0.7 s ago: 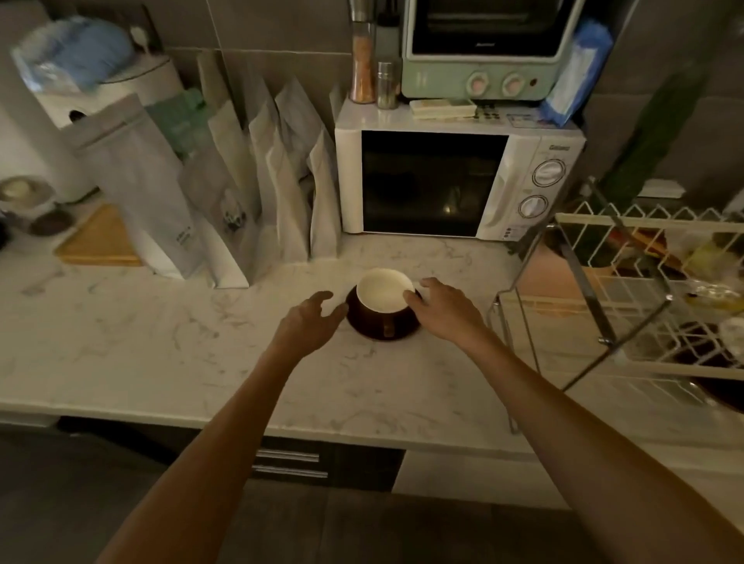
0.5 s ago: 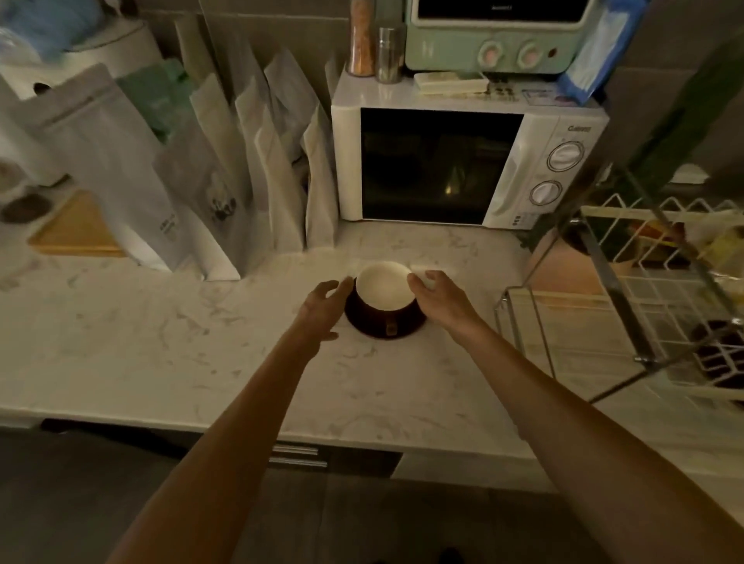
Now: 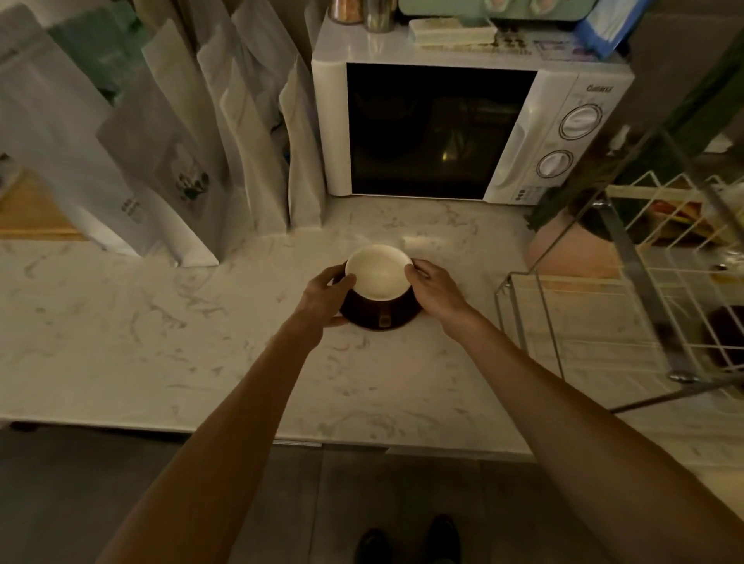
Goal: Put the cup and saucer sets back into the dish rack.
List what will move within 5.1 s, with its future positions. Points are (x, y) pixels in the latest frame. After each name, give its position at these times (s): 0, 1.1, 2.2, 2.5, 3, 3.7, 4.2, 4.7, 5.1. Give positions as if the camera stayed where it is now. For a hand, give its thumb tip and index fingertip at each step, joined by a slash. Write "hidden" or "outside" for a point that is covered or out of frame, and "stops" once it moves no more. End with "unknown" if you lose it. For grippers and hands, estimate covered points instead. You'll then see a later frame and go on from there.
brown and white cup with saucer: (380, 286) (410, 420) (743, 542) (738, 464) (682, 386) (683, 380) (685, 382) outside outside
left hand: (353, 275)/(350, 267) (378, 401)/(369, 370) (684, 509)/(654, 449) (674, 427)/(646, 384) (610, 351)/(596, 332) (602, 340)/(583, 322) (595, 336)/(572, 319) (660, 367)/(634, 323) outside
right hand: (408, 263)/(403, 261) (451, 385)/(439, 366) outside/(729, 446) outside/(719, 387) (682, 343)/(653, 333) (670, 336)/(646, 320) (663, 334)/(640, 321) (710, 343)/(689, 342) outside

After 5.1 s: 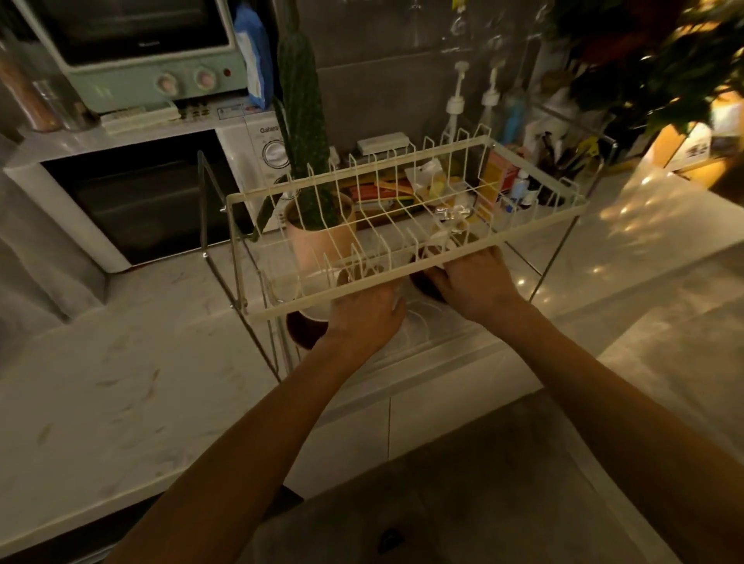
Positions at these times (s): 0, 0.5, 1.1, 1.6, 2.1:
left hand: (401, 295)/(396, 271) (437, 262)/(425, 274) (440, 266)/(432, 273) (432, 264)/(407, 273) (426, 269)/(401, 275)
right hand: (428, 268)/(436, 254) (476, 246)/(476, 245) (479, 251)/(475, 257) (469, 259)/(465, 262) (467, 255)/(465, 252)

